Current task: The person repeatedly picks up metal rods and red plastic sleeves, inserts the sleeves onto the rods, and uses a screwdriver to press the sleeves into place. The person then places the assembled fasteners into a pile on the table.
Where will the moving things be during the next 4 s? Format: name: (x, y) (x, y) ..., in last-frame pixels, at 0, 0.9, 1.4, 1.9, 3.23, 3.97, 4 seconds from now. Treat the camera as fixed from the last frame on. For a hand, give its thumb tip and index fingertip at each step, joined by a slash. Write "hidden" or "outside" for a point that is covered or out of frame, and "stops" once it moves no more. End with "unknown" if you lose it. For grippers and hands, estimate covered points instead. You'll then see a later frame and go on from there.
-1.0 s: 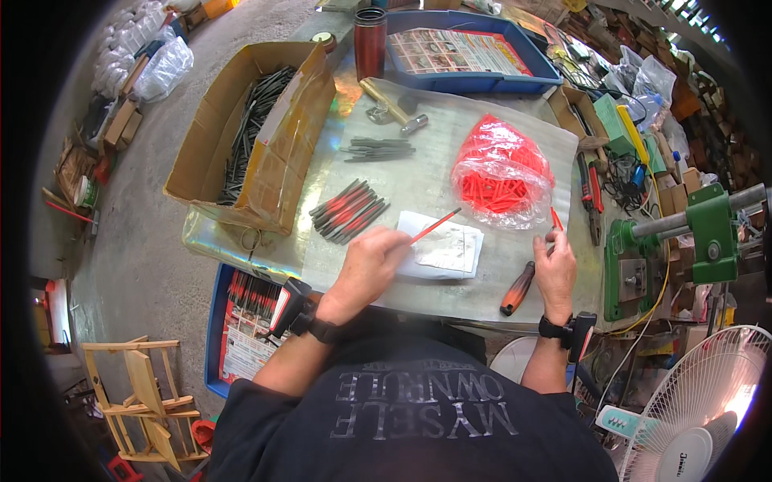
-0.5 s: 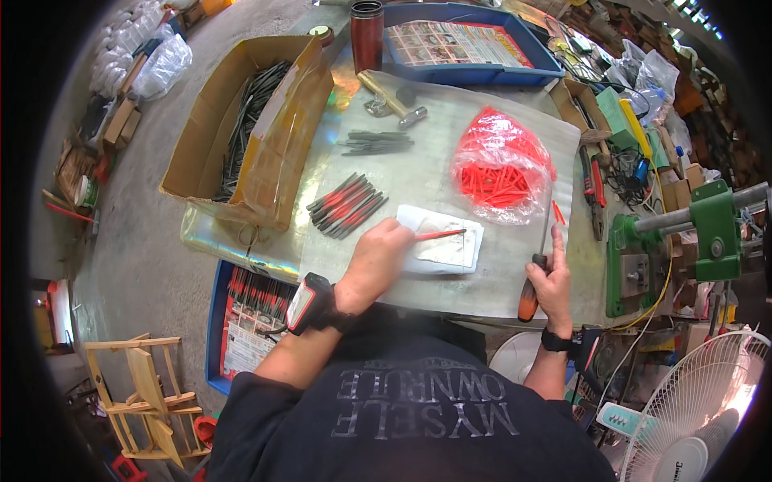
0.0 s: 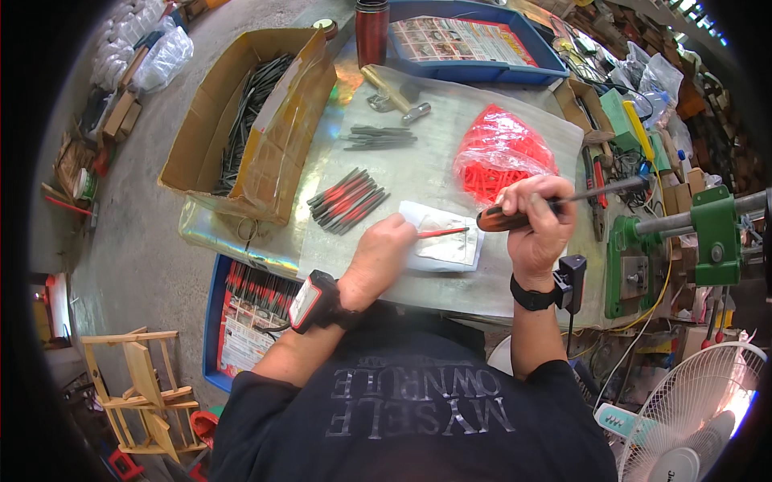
screwdriver with orange and black handle: (549, 206) (492, 212) (481, 208) (494, 215) (545, 253) (541, 260) (541, 260)
metal rod with red sleeve: (437, 233) (428, 235) (428, 233) (423, 234) (342, 209) hidden hidden
left hand: (406, 239)/(406, 240) (411, 238)/(407, 240) (412, 239)/(412, 239) (410, 237)/(410, 238) (340, 211)/(338, 213) (362, 151)/(359, 148) (361, 151)/(359, 149)
right hand: (526, 199)/(534, 191) (453, 198)/(459, 203) (447, 201)/(452, 208) (446, 214)/(455, 219) (542, 248)/(540, 236) (533, 254)/(542, 249) (533, 253)/(542, 249)

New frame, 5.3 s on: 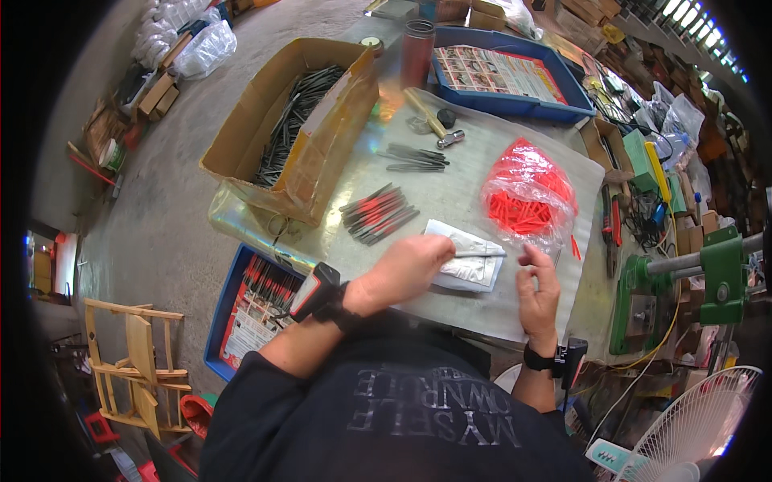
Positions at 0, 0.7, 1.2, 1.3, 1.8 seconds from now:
bare dark metal rod: (468, 254) (451, 250) (438, 240) stops
left hand: (444, 253)/(445, 252) (460, 256)/(467, 251) (446, 250)/(450, 252) stops
right hand: (523, 269)/(525, 255) (508, 250)/(501, 251) (503, 213)/(507, 216) stops

